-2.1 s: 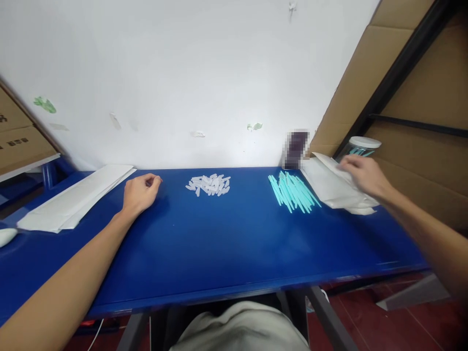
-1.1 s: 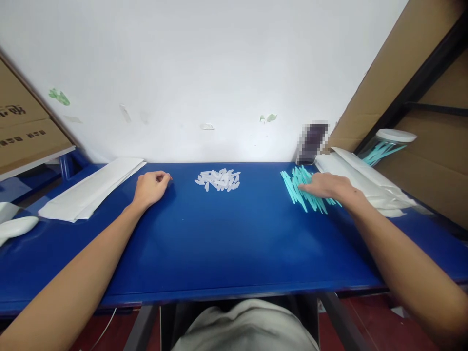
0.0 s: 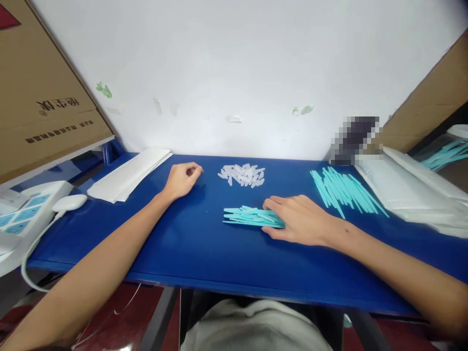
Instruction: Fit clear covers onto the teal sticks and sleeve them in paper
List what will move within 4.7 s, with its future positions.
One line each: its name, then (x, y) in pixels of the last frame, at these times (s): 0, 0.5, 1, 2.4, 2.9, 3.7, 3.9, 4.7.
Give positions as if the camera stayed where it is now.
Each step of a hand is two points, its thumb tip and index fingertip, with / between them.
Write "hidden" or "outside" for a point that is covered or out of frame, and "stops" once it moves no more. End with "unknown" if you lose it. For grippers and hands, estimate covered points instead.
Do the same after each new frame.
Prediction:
left hand: (201, 170)/(203, 174) (238, 215)/(244, 198) (247, 220)/(255, 196) (254, 222)/(252, 191) (242, 207)/(245, 189) (236, 210)/(237, 187) (242, 211)/(243, 187) (242, 216)/(243, 185)
right hand: (263, 227)/(269, 216) (271, 208)/(275, 209) (280, 225)/(275, 215) (269, 227)/(270, 214) (262, 219)/(259, 212) (266, 220)/(254, 215) (267, 217)/(257, 212) (272, 207)/(271, 208)

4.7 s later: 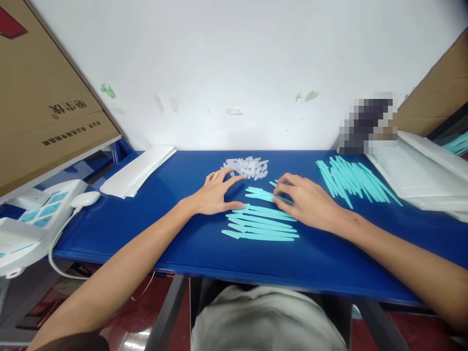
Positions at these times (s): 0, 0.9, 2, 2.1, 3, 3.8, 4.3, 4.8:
teal stick: hidden hidden hidden hidden (267, 197) (282, 187) (312, 178) hidden
left hand: (246, 208)/(247, 178) (240, 189)/(245, 178) (237, 187)/(242, 181) (236, 187)/(241, 183) (246, 210)/(253, 206) (245, 212)/(253, 205) (248, 214)/(258, 210) (244, 206)/(252, 195)
right hand: (275, 198)/(276, 200) (273, 197)/(272, 196) (306, 172)/(314, 174) (291, 180)/(300, 183) (273, 200)/(281, 199) (292, 193)/(300, 200) (303, 180)/(312, 180) (273, 202)/(282, 202)

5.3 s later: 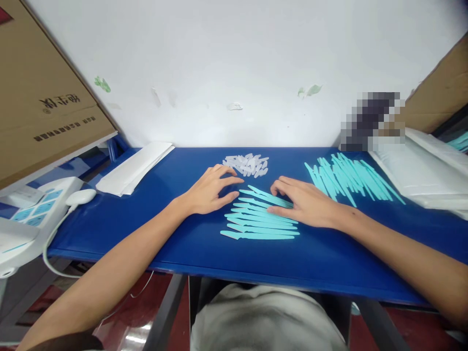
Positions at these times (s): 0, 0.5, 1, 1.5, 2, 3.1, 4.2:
teal stick: hidden hidden hidden hidden hidden (269, 194) (272, 177)
left hand: (240, 194)/(245, 184) (237, 189)/(242, 180) (237, 189)/(242, 180) (237, 189)/(242, 180) (248, 247)/(266, 196) (238, 182)/(248, 176) (243, 179)/(246, 180)
right hand: (267, 209)/(277, 200) (265, 217)/(274, 200) (262, 227)/(269, 207) (262, 226)/(268, 209) (308, 173)/(318, 177) (272, 195)/(276, 199) (281, 182)/(284, 187)

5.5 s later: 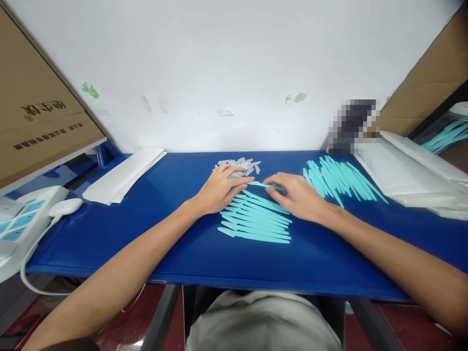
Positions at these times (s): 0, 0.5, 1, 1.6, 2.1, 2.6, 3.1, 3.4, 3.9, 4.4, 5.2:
teal stick: (263, 200) (259, 198) (266, 193) (261, 187) (256, 191) (263, 191) (256, 188) stops
teal stick: hidden hidden hidden hidden hidden (258, 202) (257, 199) (264, 193) (262, 186) (258, 194) (258, 191)
clear cover: hidden (236, 180) (239, 188) (238, 187) (244, 189) (246, 190) (246, 190) hidden hidden hidden hidden
clear cover: hidden hidden hidden hidden hidden (232, 178) (237, 186) (237, 189) stops
left hand: (245, 185)/(255, 180) (233, 184)/(236, 180) (235, 187)/(237, 189) (235, 186)/(235, 189) (241, 188)/(243, 191) (229, 180)/(234, 177) (233, 186)/(233, 186) (232, 190)/(232, 191) (234, 193)/(232, 193) stops
right hand: (268, 187)/(262, 186) (267, 202)/(274, 204) (277, 201)/(282, 205) (274, 192)/(274, 194) (268, 192)/(268, 195) (272, 194)/(277, 192) (270, 201)/(270, 202) (276, 197)/(280, 203) (277, 193)/(277, 197) stops

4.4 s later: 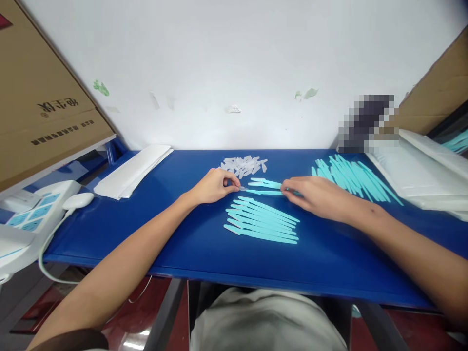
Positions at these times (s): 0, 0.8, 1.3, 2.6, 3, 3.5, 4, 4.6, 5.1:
teal stick: hidden hidden (263, 205) (267, 198) (271, 193) (263, 196) (264, 196) (264, 196) hidden
teal stick: hidden hidden hidden hidden hidden hidden (261, 208) (264, 206) (270, 198)
clear cover: hidden hidden (239, 176) (243, 194) (244, 193) (247, 193) (250, 194) (250, 194) hidden
clear cover: hidden hidden hidden hidden hidden hidden hidden (240, 180) (239, 193)
left hand: (240, 189)/(240, 190) (240, 190)/(241, 191) (236, 180)/(242, 176) (239, 196)/(242, 198) (239, 194)/(242, 196) (244, 193)/(247, 195) (232, 179)/(233, 177) (236, 183)/(237, 183) (235, 191)/(235, 197)
right hand: (286, 194)/(287, 197) (285, 190)/(286, 194) (281, 196)/(293, 200) (286, 202)/(290, 210) (284, 197)/(287, 201) (278, 198)/(279, 202) (273, 207)/(293, 217) (282, 209)/(280, 212) (287, 203)/(289, 207)

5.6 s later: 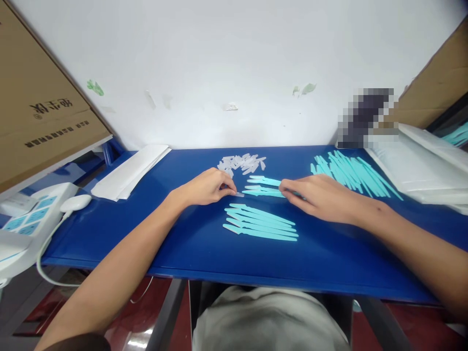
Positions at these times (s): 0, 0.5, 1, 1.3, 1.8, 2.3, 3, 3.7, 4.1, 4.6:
teal stick: hidden hidden hidden (260, 211) (259, 211) (265, 202) (266, 199) (262, 203) (264, 200) (262, 196)
teal stick: hidden hidden hidden hidden hidden hidden hidden hidden (258, 216) (259, 206)
clear cover: (240, 194) (240, 194) (246, 194) (249, 195) (249, 194) hidden hidden hidden hidden hidden
clear cover: hidden hidden hidden (228, 174) (232, 177) (239, 199) (241, 197) (248, 200) (248, 194) (249, 193)
clear cover: hidden hidden hidden hidden hidden hidden hidden hidden (227, 174) (234, 186)
left hand: (237, 194)/(237, 198) (236, 194)/(237, 197) (245, 192)/(246, 193) (226, 175)/(228, 176) (227, 178)/(233, 175) (239, 202)/(235, 199) (239, 198)/(236, 199) (248, 203)/(245, 203) (226, 175)/(230, 173) (233, 187)/(234, 188)
right hand: (285, 195)/(290, 200) (288, 194)/(292, 199) (282, 201)/(286, 206) (279, 206)/(293, 211) (272, 215)/(270, 214) (288, 204)/(292, 210) (284, 203)/(289, 209) (279, 206)/(283, 212) (280, 205)/(290, 210) (273, 220)/(277, 220)

